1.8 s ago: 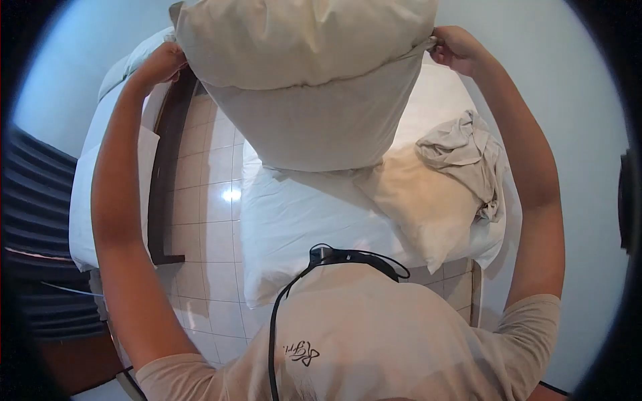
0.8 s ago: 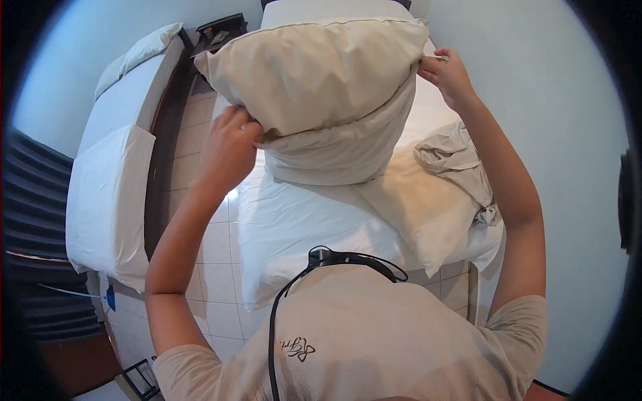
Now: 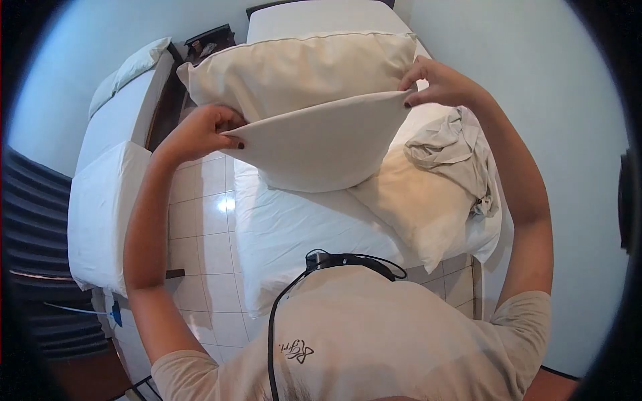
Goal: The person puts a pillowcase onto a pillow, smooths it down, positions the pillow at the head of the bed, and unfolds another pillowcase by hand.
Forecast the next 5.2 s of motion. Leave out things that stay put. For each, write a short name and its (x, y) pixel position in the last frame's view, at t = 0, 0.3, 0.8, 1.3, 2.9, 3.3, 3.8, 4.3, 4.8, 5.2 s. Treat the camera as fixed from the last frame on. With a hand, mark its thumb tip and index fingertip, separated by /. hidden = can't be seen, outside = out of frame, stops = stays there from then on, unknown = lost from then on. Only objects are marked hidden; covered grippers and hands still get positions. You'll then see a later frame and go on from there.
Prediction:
cream pillow: (306, 80) (308, 79) (305, 95) (309, 101) (300, 109) (302, 125) (300, 110) (313, 143) (321, 161) (313, 156)
off-white pillowcase: (319, 142) (321, 142) (314, 154) (314, 160) (300, 121) (303, 137) (300, 119) (309, 132) (314, 139) (308, 132)
left hand: (235, 146)/(232, 133) (231, 145)/(226, 139) (225, 158)/(217, 150) (207, 160)/(205, 151) (123, 75)/(129, 61) (121, 81)/(130, 65) (123, 81)/(127, 70) unknown
right hand: (413, 101)/(407, 89) (417, 106)/(413, 96) (399, 126)/(395, 115) (431, 126)/(430, 117) (454, 39)/(460, 41) stops

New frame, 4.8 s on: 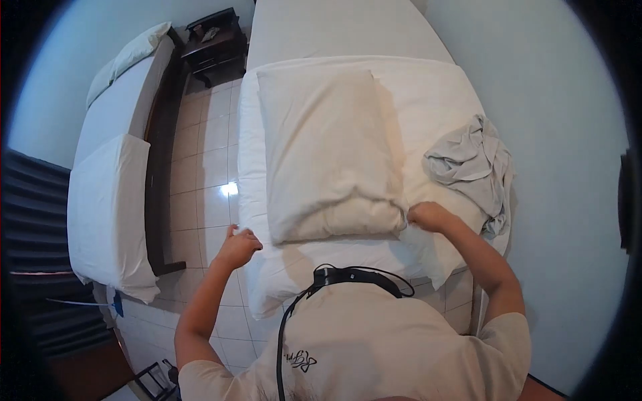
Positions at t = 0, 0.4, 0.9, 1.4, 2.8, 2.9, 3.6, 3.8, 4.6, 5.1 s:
cream pillow: (331, 165) (323, 160) (326, 153) (326, 153) (326, 153) (326, 153) (323, 131) (304, 50) (319, 151) (316, 161)
off-white pillowcase: (326, 145) (321, 138) (326, 133) (329, 146) (323, 138) (323, 138) (323, 129) (304, 48) (319, 151) (318, 161)
left hand: (250, 239)/(254, 239) (304, 181)/(288, 155) (303, 187)/(305, 181) (279, 214)/(292, 203) (327, 178)/(318, 156) (324, 168)/(314, 145) (274, 87)/(270, 90) (240, 46)/(231, 37) (284, 192)/(268, 180) (275, 159)/(246, 135)
right hand: (413, 214)/(411, 213) (350, 168)/(354, 146) (365, 174)/(366, 171) (399, 197)/(393, 191) (335, 171)/(339, 146) (335, 164)/(339, 138) (355, 70)/(358, 74) (378, 25)/(378, 15) (374, 162)/(387, 156) (366, 138)/(371, 128)

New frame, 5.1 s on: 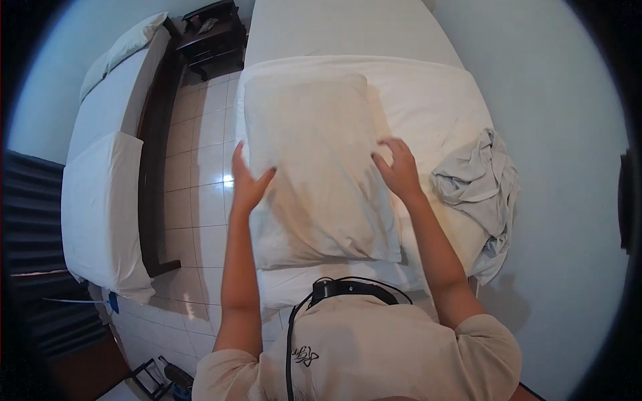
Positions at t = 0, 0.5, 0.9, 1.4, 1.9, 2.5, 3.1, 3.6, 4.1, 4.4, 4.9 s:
cream pillow: (319, 168) (319, 168) (319, 168) (319, 168) (319, 168) (328, 167) (328, 167) (335, 171) (318, 166) stops
off-white pillowcase: (319, 168) (319, 168) (311, 156) (315, 158) (315, 158) (331, 160) (331, 163) (336, 168) (318, 166) stops
left hand: (274, 176)/(242, 149) (326, 177)/(313, 156) (326, 174)/(313, 155) (325, 175)/(313, 154) (310, 118)/(307, 110) (357, 95)/(357, 81) (360, 80)/(354, 74) (368, 80)/(360, 79) (348, 77)/(345, 60) (329, 181)/(321, 158) (279, 245)/(264, 235)
right hand: (375, 159)/(381, 148) (333, 145)/(338, 123) (317, 63)/(329, 63) (329, 100)/(337, 84) (344, 185)/(347, 161) (348, 184)/(350, 163) (347, 184)/(350, 164) (347, 184)/(349, 164) (348, 184)/(350, 163) (347, 181)/(349, 159) (366, 219)/(384, 198)

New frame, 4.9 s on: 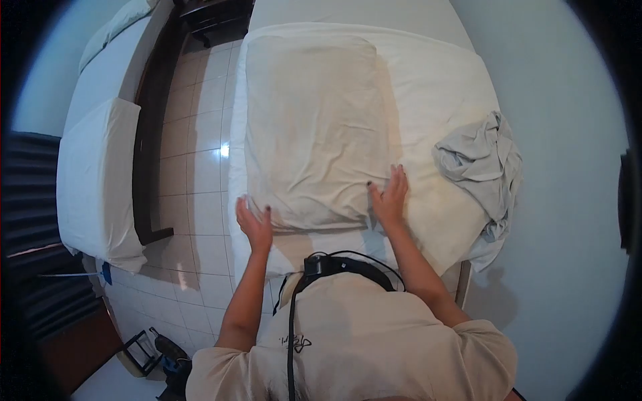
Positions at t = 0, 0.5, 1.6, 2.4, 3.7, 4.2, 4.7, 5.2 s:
cream pillow: (316, 132) (321, 137) (321, 126) (321, 126) (314, 132) (298, 163) (295, 175) (298, 195)
off-white pillowcase: (316, 132) (321, 137) (321, 126) (321, 126) (314, 132) (298, 163) (295, 175) (298, 195)
left hand: (273, 208)/(258, 197) (257, 201)/(253, 201) (304, 151)/(293, 126) (289, 97)/(273, 78) (261, 170)/(260, 161) (236, 213)/(233, 211) (226, 243)/(229, 237) (259, 265)/(255, 253)
right hand: (366, 185)/(385, 165) (391, 193)/(394, 197) (318, 150)/(321, 126) unknown

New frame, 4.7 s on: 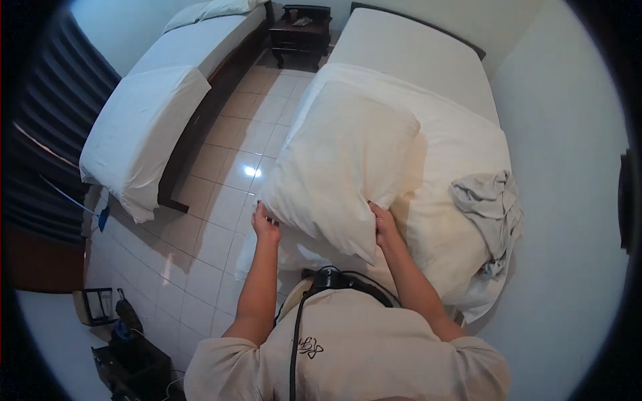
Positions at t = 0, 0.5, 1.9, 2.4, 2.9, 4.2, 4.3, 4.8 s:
cream pillow: (341, 168) (337, 185) (324, 189) (340, 172) (352, 182) (380, 189) (380, 189) (337, 189)
off-white pillowcase: (341, 168) (337, 185) (324, 189) (340, 172) (352, 182) (380, 189) (380, 189) (337, 189)
left hand: (262, 202)/(263, 204) (284, 228)/(284, 220) (256, 228)/(253, 229) (248, 169)/(242, 163) (358, 188)/(348, 161) (424, 222)/(427, 207) (416, 229)/(421, 214) (296, 244)/(298, 239)
right hand: (366, 205)/(361, 204) (355, 255)/(353, 252) (392, 162)/(398, 171) (420, 207)/(422, 209) (413, 222)/(418, 226) (504, 202)/(507, 196) (484, 206)/(493, 198) (400, 202)/(401, 197)

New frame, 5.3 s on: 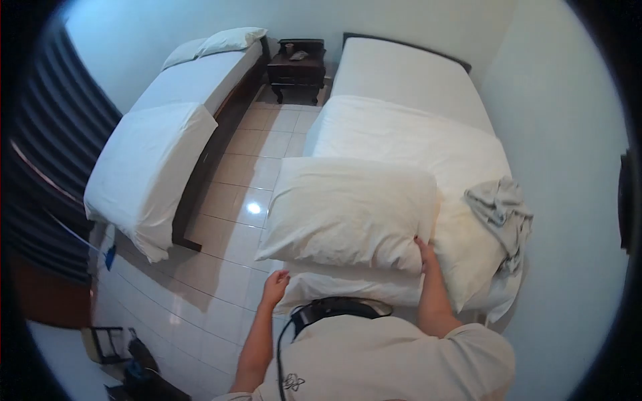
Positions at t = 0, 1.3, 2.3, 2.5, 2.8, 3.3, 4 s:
cream pillow: (349, 216) (238, 156) (256, 39) (272, 33) (300, 32) (332, 20) (359, 26)
off-white pillowcase: (349, 216) (238, 156) (256, 39) (272, 33) (300, 32) (332, 20) (359, 26)
left hand: (287, 281)/(287, 275) (200, 168)/(213, 172) (228, 39)/(235, 39) (247, 32)/(254, 34) (279, 30)/(283, 33) (310, 23)/(313, 27) (332, 32)/(335, 34)
right hand: (414, 238)/(412, 239) (315, 204)/(333, 189) (316, 49)/(320, 50) (330, 42)/(332, 44) (350, 45)/(354, 48) (375, 22)/(377, 25) (398, 25)/(401, 28)

